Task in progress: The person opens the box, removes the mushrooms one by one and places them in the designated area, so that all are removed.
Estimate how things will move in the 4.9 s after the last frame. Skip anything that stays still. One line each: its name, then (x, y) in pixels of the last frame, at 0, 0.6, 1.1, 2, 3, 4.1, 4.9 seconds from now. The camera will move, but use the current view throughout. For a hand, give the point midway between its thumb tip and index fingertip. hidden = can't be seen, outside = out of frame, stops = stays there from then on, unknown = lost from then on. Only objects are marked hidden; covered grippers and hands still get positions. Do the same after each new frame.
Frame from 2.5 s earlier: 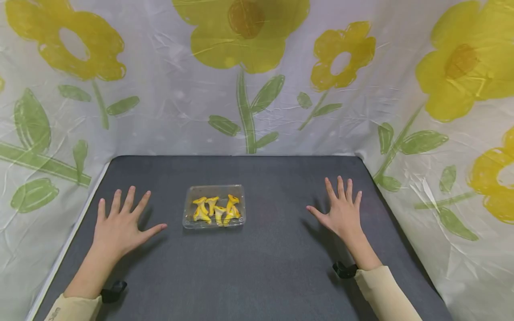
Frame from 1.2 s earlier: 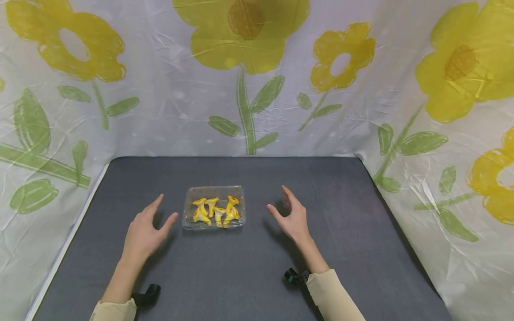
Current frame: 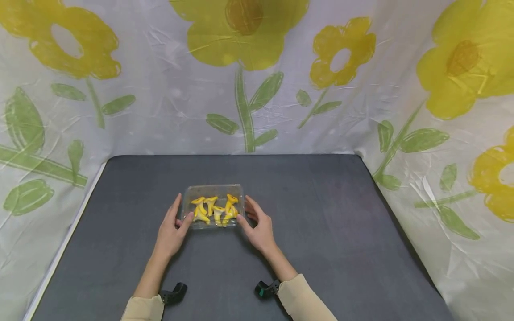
left hand: (182, 204) (188, 209) (190, 211) (188, 210) (185, 210) (193, 214) (193, 213)

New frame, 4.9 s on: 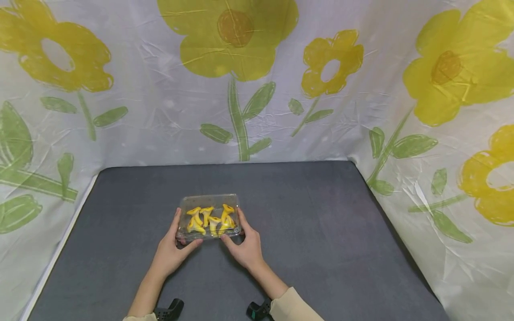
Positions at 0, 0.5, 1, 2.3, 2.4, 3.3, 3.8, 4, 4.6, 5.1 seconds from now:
right hand: (227, 220) (228, 219) (230, 219) (235, 218) (235, 217) (229, 222) (232, 227) (233, 227) (233, 223) (236, 202)

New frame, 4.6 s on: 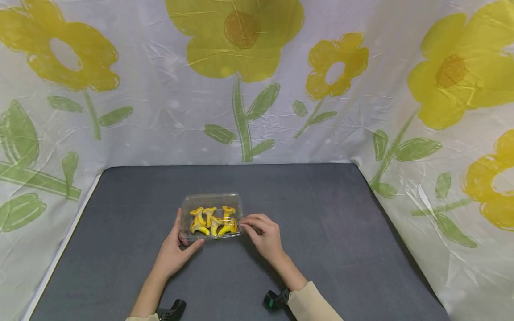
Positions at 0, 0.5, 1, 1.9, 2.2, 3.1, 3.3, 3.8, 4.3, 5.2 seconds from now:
clear plastic clamshell box: (211, 216) (211, 214) (211, 211) stops
right hand: (237, 224) (239, 203) (237, 183) (233, 162) (233, 166) (234, 182) (233, 182) (233, 182) (235, 190) (225, 213)

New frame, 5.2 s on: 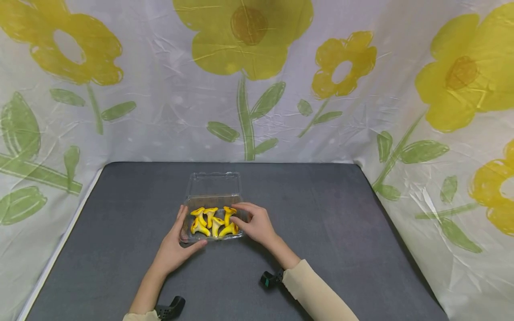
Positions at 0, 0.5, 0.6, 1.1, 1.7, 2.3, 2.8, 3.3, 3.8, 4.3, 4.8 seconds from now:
yellow chanterelle mushroom: (229, 213) (229, 213) (229, 213) (228, 213) (228, 213) (228, 208) (230, 202) (243, 190) (256, 188) (251, 192) (252, 192)
right hand: (227, 212) (225, 210) (224, 210) (225, 211) (226, 209) (226, 202) (229, 197) (243, 187) (255, 184) (251, 188) (251, 189)

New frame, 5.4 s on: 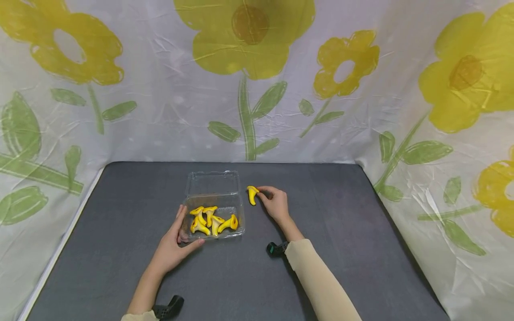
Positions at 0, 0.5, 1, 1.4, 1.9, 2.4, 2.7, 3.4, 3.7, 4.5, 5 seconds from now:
right hand: (252, 190) (253, 190) (254, 188) (253, 190) (241, 205) (234, 214) (229, 218) (223, 220) (223, 221) (224, 217) (228, 212)

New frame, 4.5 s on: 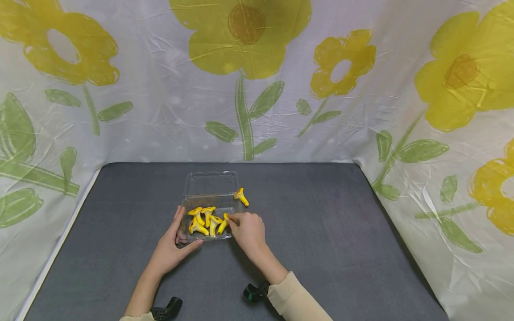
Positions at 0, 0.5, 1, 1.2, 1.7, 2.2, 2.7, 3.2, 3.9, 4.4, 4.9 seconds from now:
yellow chanterelle mushroom: (224, 222) (227, 218) (229, 216) (233, 212) (249, 206) (258, 198) (258, 195) stops
right hand: (222, 217) (226, 213) (230, 210) (234, 208) (249, 201) (258, 193) (256, 190) stops

